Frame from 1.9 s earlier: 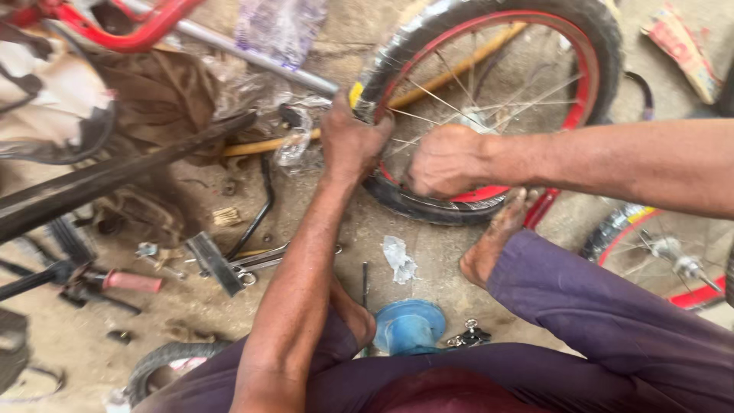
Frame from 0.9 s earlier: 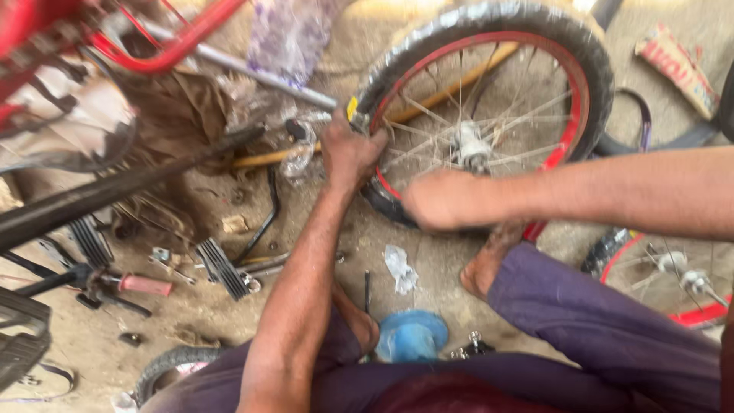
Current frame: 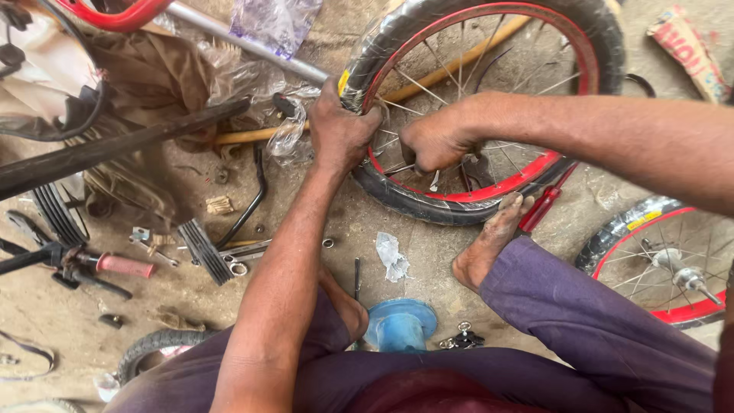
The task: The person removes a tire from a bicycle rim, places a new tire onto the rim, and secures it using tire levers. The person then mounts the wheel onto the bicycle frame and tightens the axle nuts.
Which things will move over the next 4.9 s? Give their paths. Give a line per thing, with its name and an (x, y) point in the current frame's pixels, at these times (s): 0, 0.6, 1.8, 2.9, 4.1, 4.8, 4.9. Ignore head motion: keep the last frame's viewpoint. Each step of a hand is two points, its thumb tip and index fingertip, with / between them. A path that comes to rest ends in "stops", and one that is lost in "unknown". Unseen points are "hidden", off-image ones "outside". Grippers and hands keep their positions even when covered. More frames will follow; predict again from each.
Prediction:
red-rimmed bicycle wheel with black tire: (479, 103) (478, 89) (431, 97) (485, 84) (480, 102) (492, 103) (491, 102)
metal tire lever: (399, 170) (389, 169) (347, 186) (361, 166) (399, 177) (406, 193) (406, 193)
left hand: (374, 104)/(353, 82) (378, 108)/(344, 80) (350, 118)/(324, 113) (392, 76)/(347, 81) (375, 95)/(342, 96) (386, 100)/(349, 93) (387, 100)/(353, 93)
right hand: (429, 167)/(435, 167) (420, 179)/(421, 166) (336, 204)/(337, 197) (334, 187)/(340, 180) (435, 182)/(433, 177) (438, 194)/(438, 184) (435, 191)/(436, 182)

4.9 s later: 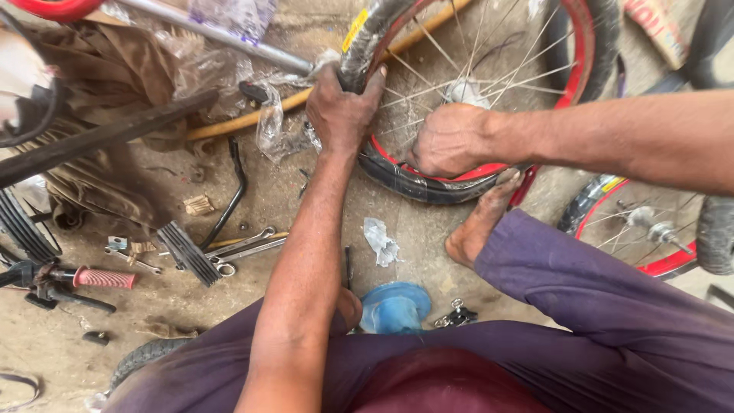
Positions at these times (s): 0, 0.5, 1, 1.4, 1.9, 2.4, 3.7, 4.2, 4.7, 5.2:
red-rimmed bicycle wheel with black tire: (479, 71) (475, 81) (482, 74) (481, 69) (461, 42) (457, 79) (451, 63) (448, 61) (468, 63) (465, 77)
metal tire lever: (403, 165) (403, 169) (405, 175) (406, 179) (378, 161) (340, 150) hidden (336, 177) (336, 177) (332, 170)
left hand: (380, 74)/(346, 70) (387, 73)/(351, 75) (388, 76)/(354, 80) (382, 69)/(350, 70) (371, 54)/(337, 44) (373, 56)/(339, 61) (376, 65)/(332, 68) (364, 69)/(335, 62) (388, 59)/(349, 66) (386, 68)/(355, 67)
right hand: (431, 161)/(432, 152) (426, 152)/(431, 143) (418, 166)/(421, 157) (404, 197)/(404, 199) (370, 173)/(370, 176) (314, 171)/(312, 175) (294, 187)/(292, 187) (360, 163)/(372, 131) (358, 160)/(360, 128) (352, 172)/(368, 144)

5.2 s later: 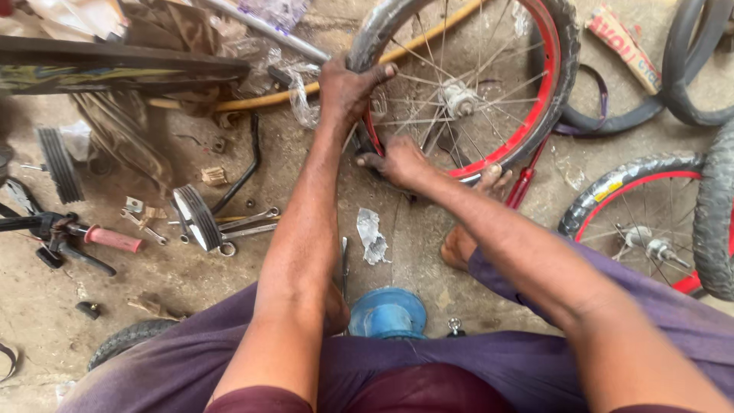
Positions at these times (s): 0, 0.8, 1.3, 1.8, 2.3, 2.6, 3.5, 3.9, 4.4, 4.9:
red-rimmed bicycle wheel with black tire: (461, 83) (435, 69) (447, 65) (427, 23) (422, 65) (375, 77) (378, 72) (365, 97) (381, 107) (372, 90)
metal tire lever: (339, 155) (334, 144) (383, 131) (421, 85) (477, 21) (426, 49) (488, 34) hidden hidden hidden
left hand: (391, 68)/(367, 69) (369, 60)/(356, 55) (383, 44)/(366, 46) outside (397, 23)/(377, 16) (380, 99)/(355, 56) (400, 52)/(367, 13) (373, 62)/(349, 28) (366, 77)/(347, 52) (346, 64)/(326, 38)
right hand: (358, 163)/(375, 143) (320, 121)/(323, 139) (383, 112)/(370, 114) outside (454, 36)/(471, 35) (404, 69)/(402, 71) (484, 45)/(493, 41) (476, 63)/(476, 66) (477, 63)/(479, 64) (436, 60)/(428, 64)

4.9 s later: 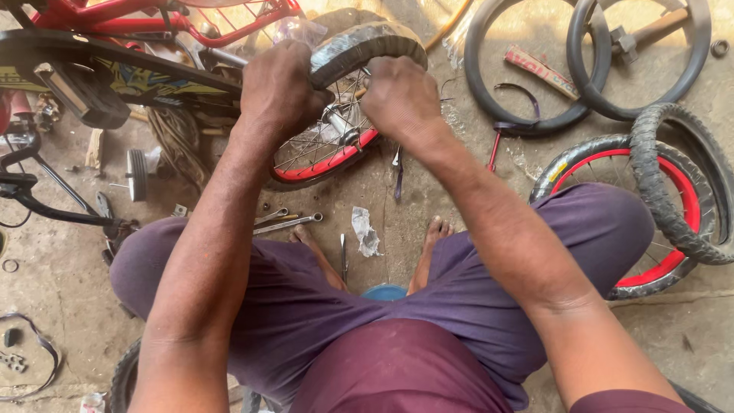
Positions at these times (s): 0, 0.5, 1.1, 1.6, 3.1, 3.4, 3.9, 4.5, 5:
red-rimmed bicycle wheel with black tire: (335, 110) (336, 110) (341, 95) (341, 97) (320, 104) (328, 127) (325, 124) (335, 100) (335, 110)
metal tire lever: hidden (336, 126) (425, 104) (389, 83) (346, 91) (345, 117) (400, 126) hidden hidden
left hand: (316, 93)/(301, 76) (305, 113)/(291, 87) (329, 69)/(325, 40) (360, 78)/(330, 51) (322, 94)/(306, 68) (323, 113)/(304, 94) (320, 96)/(306, 77) (349, 62)/(338, 50) (346, 65)/(338, 53)
right hand: (385, 93)/(381, 97) (344, 118)/(343, 112) (422, 110)/(419, 96) (405, 86)/(403, 90) (363, 104)/(361, 107) (347, 122)/(344, 118) (401, 130)/(397, 115) (398, 87)/(395, 94) (374, 82)/(373, 82)

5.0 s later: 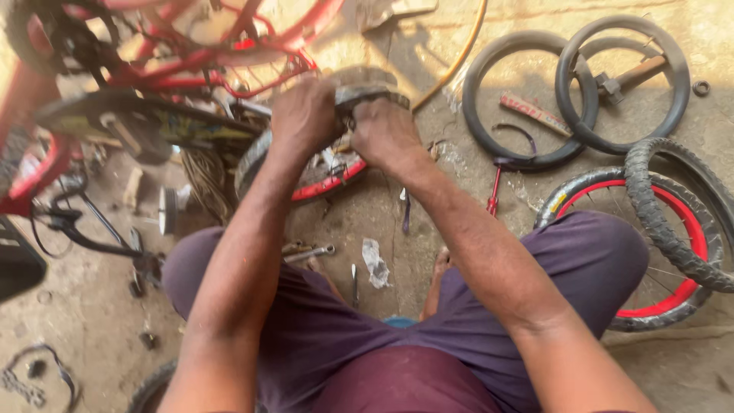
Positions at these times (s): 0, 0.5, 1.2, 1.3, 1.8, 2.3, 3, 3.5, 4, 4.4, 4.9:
red-rimmed bicycle wheel with black tire: (326, 147) (317, 142) (307, 160) (315, 161) (335, 157) (336, 133) (397, 155) (425, 138) (416, 152) (385, 167) (373, 169)
metal tire lever: hidden hidden (316, 153) (318, 167) (401, 140) (413, 137) hidden hidden hidden hidden hidden
left hand: (334, 107)/(327, 96) (329, 111)/(326, 88) (299, 140)/(292, 127) (301, 142)/(293, 129) (336, 137)/(327, 122) (348, 101)/(335, 82) (367, 82)/(377, 89) (340, 78)/(343, 73) (312, 100)/(313, 90) (381, 128)/(357, 94) (375, 129)/(356, 104)
right hand: (363, 120)/(362, 120) (341, 120)/(340, 116) (315, 160)/(311, 160) (315, 185)/(313, 181) (411, 154)/(408, 142) (422, 145)/(421, 141) (421, 120)/(435, 98) (502, 85)/(487, 84) (468, 108)/(475, 104) (424, 131)/(434, 108) (390, 131)/(405, 108)

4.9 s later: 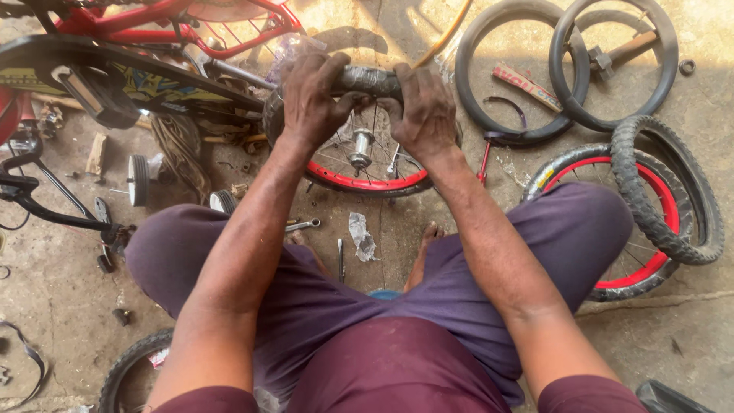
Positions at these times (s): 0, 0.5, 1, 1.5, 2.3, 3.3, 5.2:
red-rimmed bicycle wheel with black tire: (362, 133) (369, 94) (355, 102) (338, 94) (340, 117) (348, 109) (343, 73)
left hand: (365, 91)/(346, 61) (369, 74)/(348, 49) (345, 61)/(331, 40) (336, 1)/(319, 29) (340, 72)/(315, 73) (327, 33)/(319, 44) outside
right hand: (380, 93)/(397, 69) (409, 45)/(418, 56) (363, 67)/(383, 36) (356, 13)/(362, 24) (416, 50)/(414, 84) (375, 66)/(388, 41) outside

